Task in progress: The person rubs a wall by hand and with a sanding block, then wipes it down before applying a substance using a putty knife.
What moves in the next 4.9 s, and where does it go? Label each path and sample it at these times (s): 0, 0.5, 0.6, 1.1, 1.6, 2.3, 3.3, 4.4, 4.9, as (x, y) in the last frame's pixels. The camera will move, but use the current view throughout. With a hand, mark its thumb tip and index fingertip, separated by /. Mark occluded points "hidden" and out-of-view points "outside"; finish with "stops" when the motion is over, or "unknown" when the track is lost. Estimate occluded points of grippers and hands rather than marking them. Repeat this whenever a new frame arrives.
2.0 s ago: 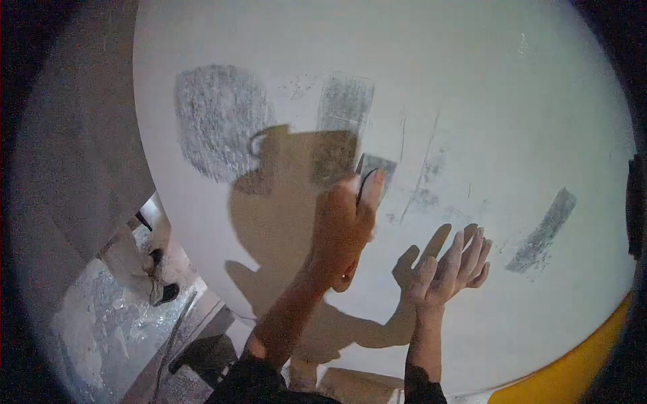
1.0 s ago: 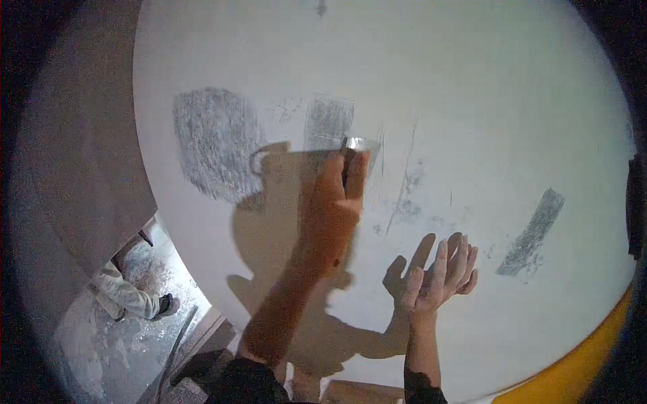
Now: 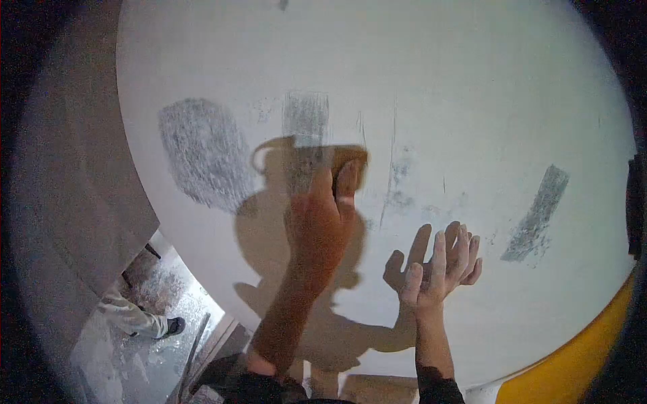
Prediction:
metal putty knife: (341, 184) (343, 174) (347, 187) (344, 185) (342, 171) (341, 174) (343, 191) (345, 239) (366, 230)
left hand: (350, 176)/(335, 189) (351, 163)/(335, 170) (354, 173)/(338, 176) (349, 175)/(336, 180) (355, 168)/(335, 175) (349, 166)/(335, 179) (352, 176)/(343, 191) (338, 230)/(326, 236) (302, 224)/(298, 197)
right hand: (416, 261)/(440, 230) (419, 264)/(443, 233) (416, 265)/(441, 230) (422, 263)/(445, 228) (403, 266)/(430, 230) (419, 263)/(444, 230) (422, 267)/(446, 234) (323, 273)/(364, 244) (359, 260)/(362, 222)

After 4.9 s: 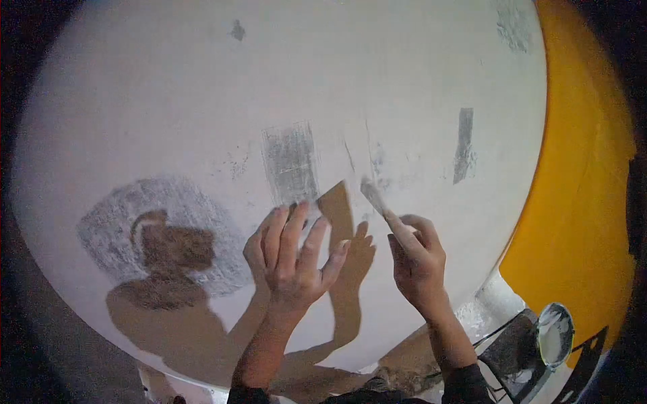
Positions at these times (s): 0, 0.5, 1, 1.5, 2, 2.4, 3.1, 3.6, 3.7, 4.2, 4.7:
metal putty knife: (389, 215) (366, 205) (364, 218) (360, 199) (364, 204) (370, 204) (410, 182) (381, 210) (367, 209) (385, 198) (374, 204)
left hand: (340, 245)/(322, 226) (341, 234)/(320, 201) (339, 236)/(322, 201) (336, 240)/(323, 202) (340, 243)/(322, 206) stops
right hand: (393, 241)/(390, 210) (373, 238)/(366, 193) (365, 250)/(363, 207) (361, 233)/(362, 183) (364, 240)/(368, 189) (374, 236)/(370, 187) (408, 190)/(416, 153) (372, 220)/(379, 207) (365, 220)/(370, 206) (376, 212)/(382, 201) (366, 221)/(374, 206)

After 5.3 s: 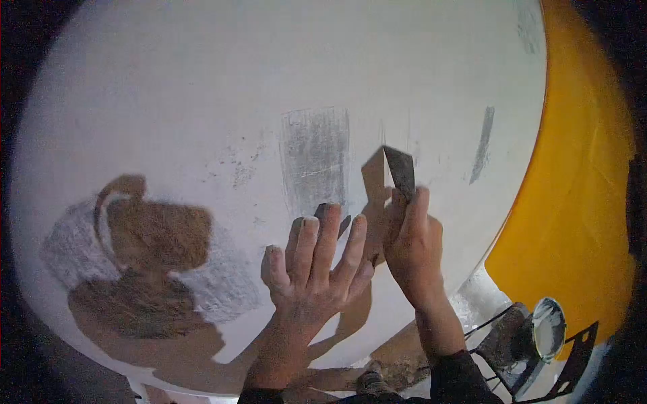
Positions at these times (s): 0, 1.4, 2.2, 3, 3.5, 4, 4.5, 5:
metal putty knife: (406, 192) (409, 187) (409, 189) (407, 215) (405, 195) (409, 192) (412, 199) (413, 155)
right hand: (391, 209)/(399, 194) (394, 205)/(404, 194) (393, 207)/(407, 196) (397, 230)/(406, 221) (397, 214)/(408, 203) (397, 202)/(404, 198) (404, 205)/(401, 210) (409, 163)/(406, 167)

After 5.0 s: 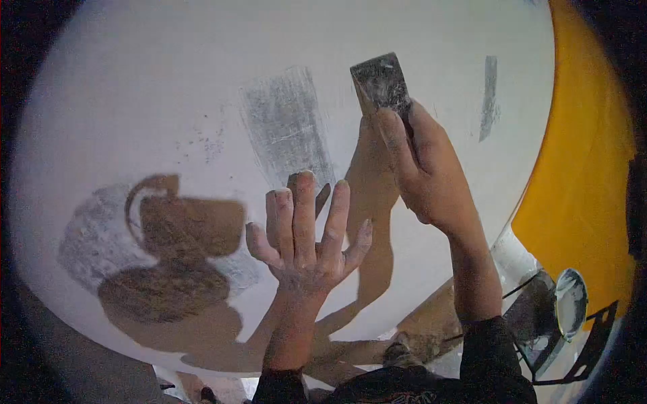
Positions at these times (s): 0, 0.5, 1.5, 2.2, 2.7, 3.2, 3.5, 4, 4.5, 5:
metal putty knife: (394, 108) (379, 69) (365, 60) (358, 63) (402, 64) (414, 72) (409, 87) (405, 114) (395, 114) (399, 136)
left hand: (360, 221)/(336, 186) (358, 222)/(336, 188) (359, 230)/(335, 194) (349, 235)/(323, 199) (351, 230)/(322, 194) (352, 223)/(326, 190) unknown
right hand: (389, 116)/(391, 123) (394, 88)/(385, 60) (395, 62)/(375, 42) (382, 63)/(363, 43) (433, 64)/(417, 48) (436, 88)/(420, 65) (407, 111)/(414, 92) (394, 135)/(405, 123) (382, 130)/(398, 123) (384, 155)/(397, 144)

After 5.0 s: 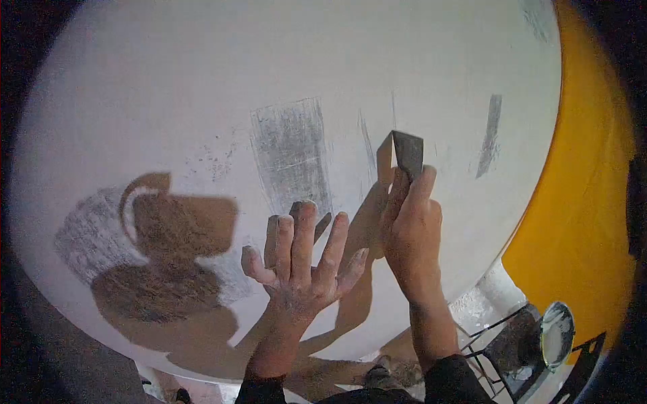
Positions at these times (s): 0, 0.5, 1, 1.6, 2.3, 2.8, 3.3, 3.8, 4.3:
metal putty knife: (411, 172) (414, 170) (410, 182) (410, 219) (409, 236) (410, 231) (410, 236) (422, 222) (414, 222)
left hand: (354, 251)/(333, 219) (353, 248)/(332, 216) (353, 251)/(333, 218) (355, 251)/(334, 218) (353, 272)/(339, 253) (352, 275)/(340, 256) (356, 276)/(341, 257) (341, 281)/(327, 259) (332, 284)/(316, 262)
right hand: (396, 188)/(409, 179) (395, 185)/(409, 172) (393, 206)/(407, 192) (391, 228)/(405, 214) (390, 239)/(405, 228) (392, 243)/(405, 232) (398, 246)/(405, 231) (425, 226)/(419, 210) (427, 217)/(409, 207)

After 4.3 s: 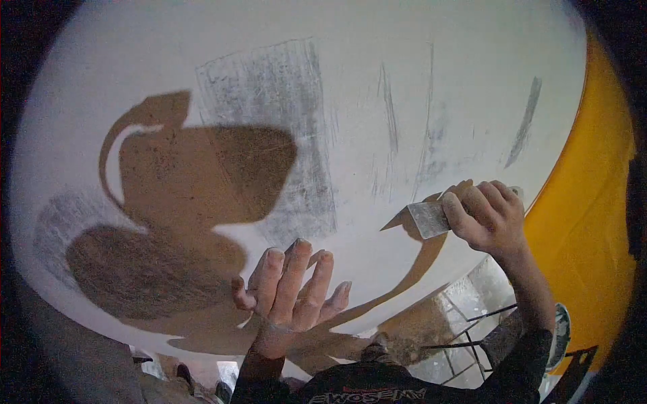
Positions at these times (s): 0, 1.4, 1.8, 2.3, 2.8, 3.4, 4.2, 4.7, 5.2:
metal putty knife: (448, 214) (472, 219) (445, 226) (461, 216) (484, 220) (401, 255) (404, 279) (418, 256) (427, 252)
left hand: (343, 285)/(325, 258) (396, 275)/(380, 245) (390, 277)/(377, 247) (376, 274)/(361, 245) (372, 270)/(357, 243) (381, 275)/(364, 248) (376, 252)/(362, 272) (377, 236)/(371, 269) (372, 235)/(382, 270)
right hand: (461, 209)/(446, 197) (485, 207)/(470, 199) (467, 205)/(450, 207) (478, 204)/(462, 198) (481, 225)/(485, 207) (392, 271)/(392, 236) (407, 302)/(407, 261) (430, 273)/(427, 243) (446, 267)/(438, 238)

